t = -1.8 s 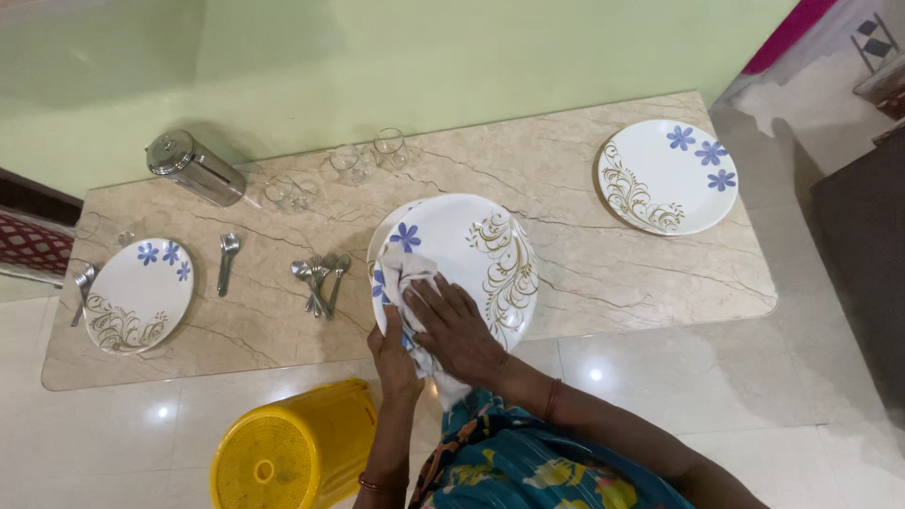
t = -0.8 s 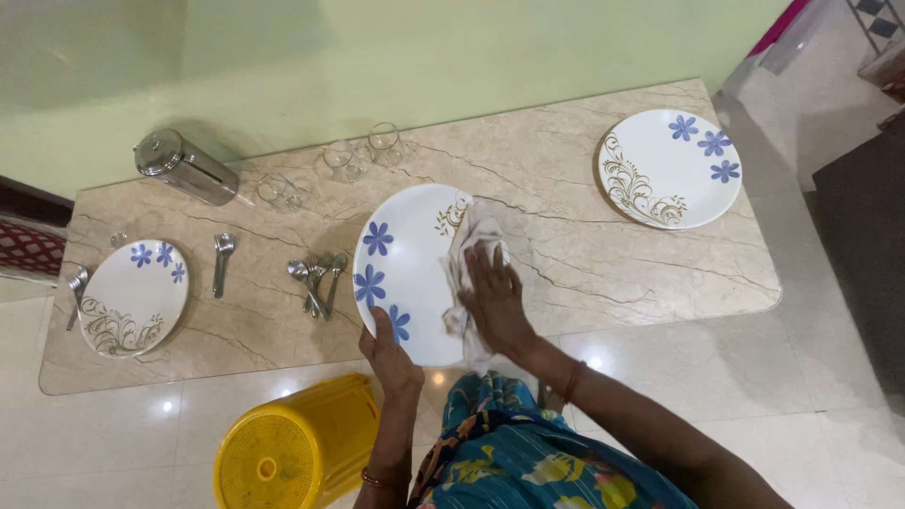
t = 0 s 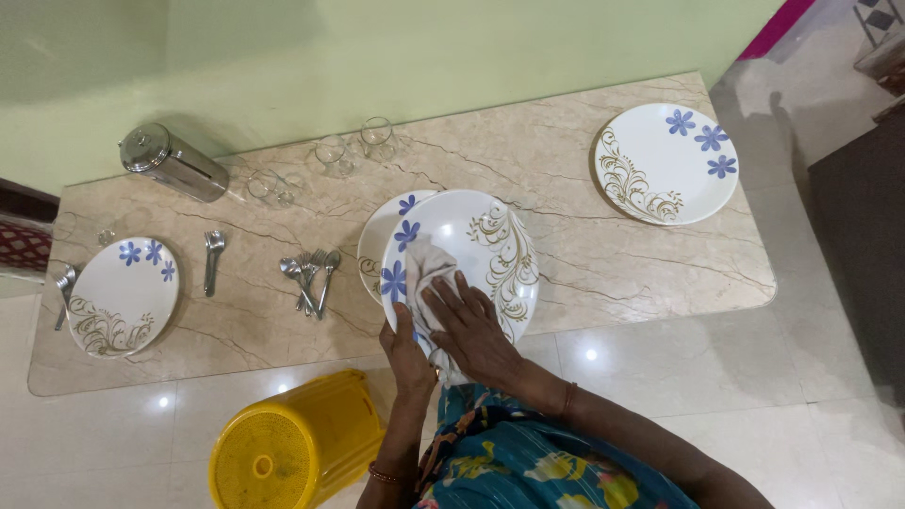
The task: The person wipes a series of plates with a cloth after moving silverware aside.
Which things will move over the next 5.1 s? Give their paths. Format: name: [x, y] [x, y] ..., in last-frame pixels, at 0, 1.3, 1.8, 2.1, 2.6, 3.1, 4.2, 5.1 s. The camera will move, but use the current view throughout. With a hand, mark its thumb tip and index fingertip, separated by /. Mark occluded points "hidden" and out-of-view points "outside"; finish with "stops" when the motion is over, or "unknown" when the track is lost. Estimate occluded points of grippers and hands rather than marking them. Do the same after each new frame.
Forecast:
white floral plate: [461, 274] [450, 275] [443, 271] [424, 271] [404, 273] [408, 274] [469, 286] [445, 282]
white wiping cloth: [433, 284] [449, 280] [426, 284] [471, 266] [409, 324] [428, 324] [424, 299] [433, 299]
left hand: [398, 306]/[412, 295] [382, 302]/[396, 293] [374, 305]/[387, 295] [364, 308]/[380, 296] [340, 308]/[356, 304] [338, 304]/[359, 293] [399, 306]/[418, 306] [375, 306]/[398, 298]
right hand: [436, 329]/[432, 286] [445, 304]/[438, 279] [424, 309]/[417, 282] [462, 275]/[465, 243] [430, 372]/[413, 336] [447, 363]/[430, 333] [424, 300]/[408, 263] [436, 320]/[427, 282]

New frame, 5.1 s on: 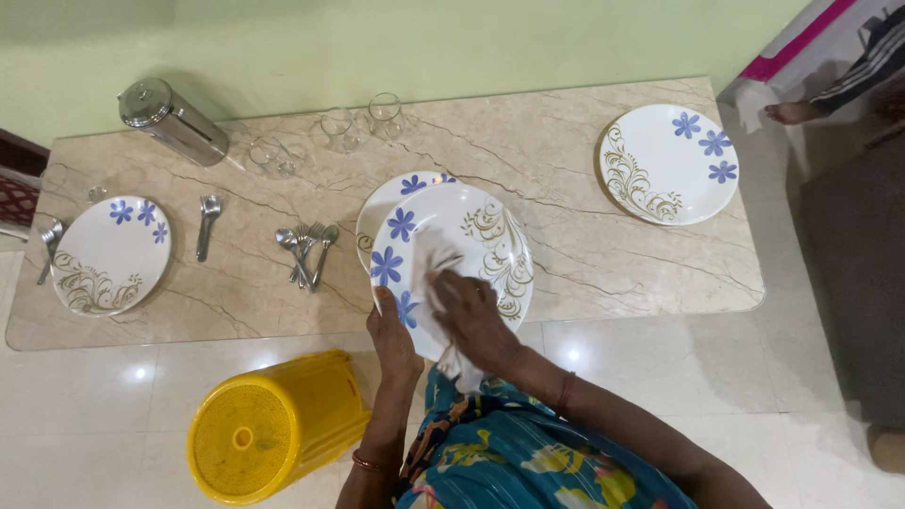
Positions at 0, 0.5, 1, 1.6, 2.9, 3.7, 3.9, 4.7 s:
white floral plate: [452, 271] [451, 276] [465, 307] [412, 244] [546, 163] [537, 168] [535, 166] [527, 170]
white floral plate: [400, 215] [400, 215] [400, 215] [400, 215] [400, 215] [400, 215] [400, 215] [399, 192]
white wiping cloth: [440, 287] [491, 266] [489, 266] [462, 337] [542, 225] [536, 223] [535, 223] [543, 262]
left hand: [381, 291]/[403, 284] [392, 295]/[415, 289] [410, 306]/[423, 313] [355, 299]/[365, 298] [383, 318]/[393, 316] [398, 311]/[402, 306] [399, 310]/[405, 306] [401, 296]/[404, 301]
right hand: [441, 309]/[436, 270] [486, 218]/[501, 191] [468, 233]/[488, 211] [472, 289]/[470, 285] [576, 205]/[583, 198] [571, 203]/[577, 202] [573, 199]/[565, 193] [572, 235]/[572, 237]

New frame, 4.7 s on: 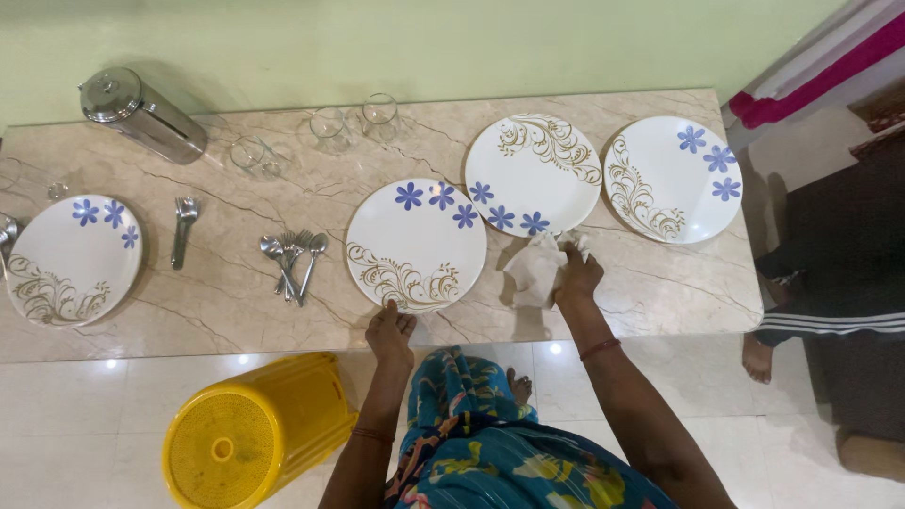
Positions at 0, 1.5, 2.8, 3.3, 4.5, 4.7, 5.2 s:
white floral plate: [416, 245] [417, 307] [407, 321] [429, 319] [467, 338] [433, 326] [428, 310]
white wiping cloth: [537, 269] [391, 262] [425, 244] [416, 252] [434, 273] [473, 259] [443, 253]
left hand: [391, 301]/[395, 306] [353, 343]/[371, 338] [363, 332]/[380, 329] [370, 332]/[387, 340] [407, 345]/[419, 346] [378, 344]/[393, 332] [361, 342]/[374, 325]
right hand: [568, 243]/[568, 245] [394, 304]/[384, 268] [422, 282]/[419, 239] [416, 289]/[412, 246] [424, 246]/[434, 245] [471, 237]/[481, 223] [428, 291]/[435, 249]

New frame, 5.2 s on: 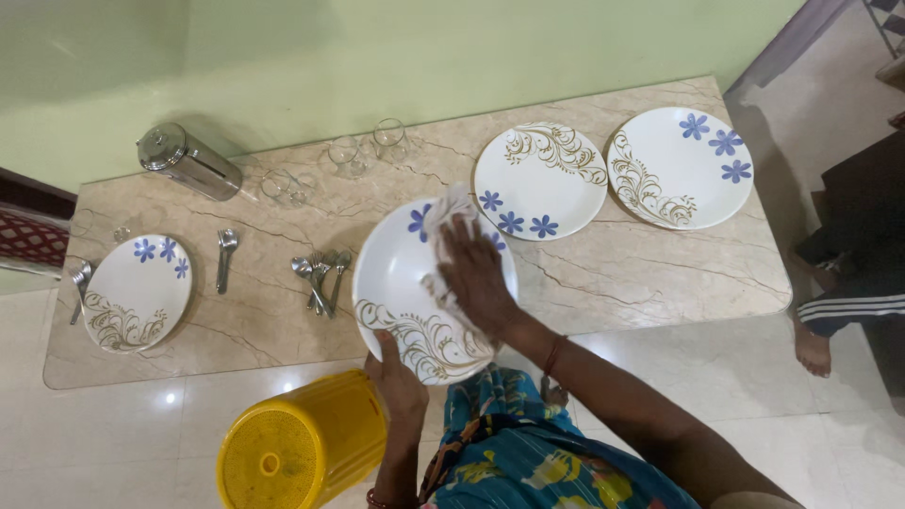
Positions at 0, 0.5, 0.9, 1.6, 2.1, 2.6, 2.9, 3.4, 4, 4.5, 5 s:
white floral plate: [436, 290] [433, 296] [441, 299] [446, 300] [457, 304] [472, 316] [440, 300] [435, 306] stops
white wiping cloth: [452, 243] [438, 262] [415, 273] [465, 245] [455, 249] [446, 263] [475, 261] [469, 271] [461, 293] [473, 296] [474, 282]
left hand: [382, 333]/[394, 319] [382, 336]/[390, 319] [385, 338]/[396, 319] [396, 338]/[412, 327] [415, 339]/[429, 334] [417, 340]/[436, 346] [392, 342]/[390, 332] [376, 340]/[402, 326] [377, 341]/[401, 329] [396, 347]/[394, 336] [381, 347]/[400, 335]
right hand: [441, 281]/[444, 240] [435, 302]/[434, 260] [417, 315]/[417, 271] [444, 269]/[453, 226] [447, 234]/[455, 207] [439, 238]/[450, 235] [460, 282]/[472, 243] [451, 297]/[456, 257] [444, 326]/[449, 282] [456, 319]/[461, 277] [453, 308]/[457, 269]

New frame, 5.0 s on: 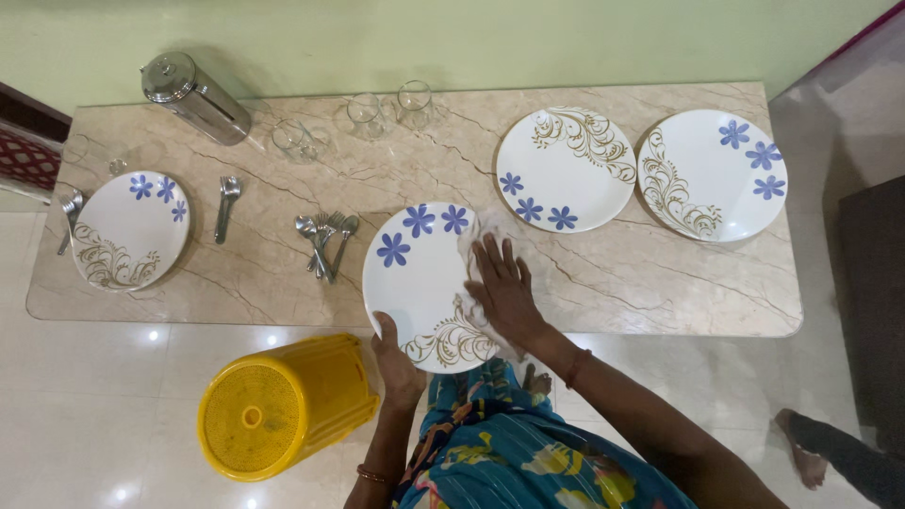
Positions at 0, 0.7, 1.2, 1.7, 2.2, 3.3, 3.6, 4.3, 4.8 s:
white floral plate: [441, 287] [425, 284] [427, 254] [432, 244] [435, 238] [437, 235] [437, 236] [424, 238] [424, 238]
white wiping cloth: [488, 262] [492, 286] [579, 304] [580, 306] [582, 307] [582, 306] [580, 307] [570, 301] [588, 300]
left hand: [383, 317]/[403, 305] [367, 313]/[383, 301] [364, 285]/[382, 267] [374, 272]/[391, 254] [385, 264]/[397, 254] [398, 270]/[392, 280] [392, 272]/[387, 280] [358, 295]/[349, 292] [270, 336]/[273, 329]
right hand: [463, 286]/[471, 246] [488, 301]/[491, 269] [592, 285]/[605, 269] [585, 294]/[601, 271] [586, 294]/[602, 272] [588, 295]/[604, 274] [587, 297]/[602, 275] [575, 290]/[591, 269] [592, 284]/[609, 264]

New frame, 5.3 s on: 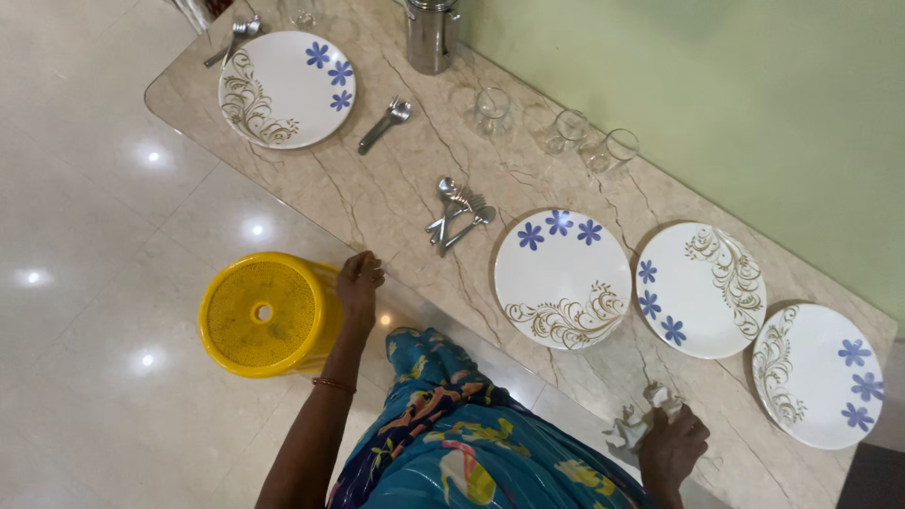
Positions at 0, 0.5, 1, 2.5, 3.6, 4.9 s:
white wiping cloth: [638, 423] [637, 423] [642, 423] [644, 407] [620, 346] [632, 335]
steel spoon: hidden hidden hidden [458, 195] [619, 341] [603, 341]
left hand: [371, 258]/[373, 255] [459, 242]/[432, 218] [440, 227]/[432, 223] [452, 216]/[455, 214] [599, 355]/[592, 360] [592, 349]/[592, 355]
right hand: [657, 408]/[685, 404] [653, 414]/[682, 411] [659, 414]/[685, 411] [695, 422]/[681, 405] [634, 348]/[656, 328] [636, 336]/[651, 317]

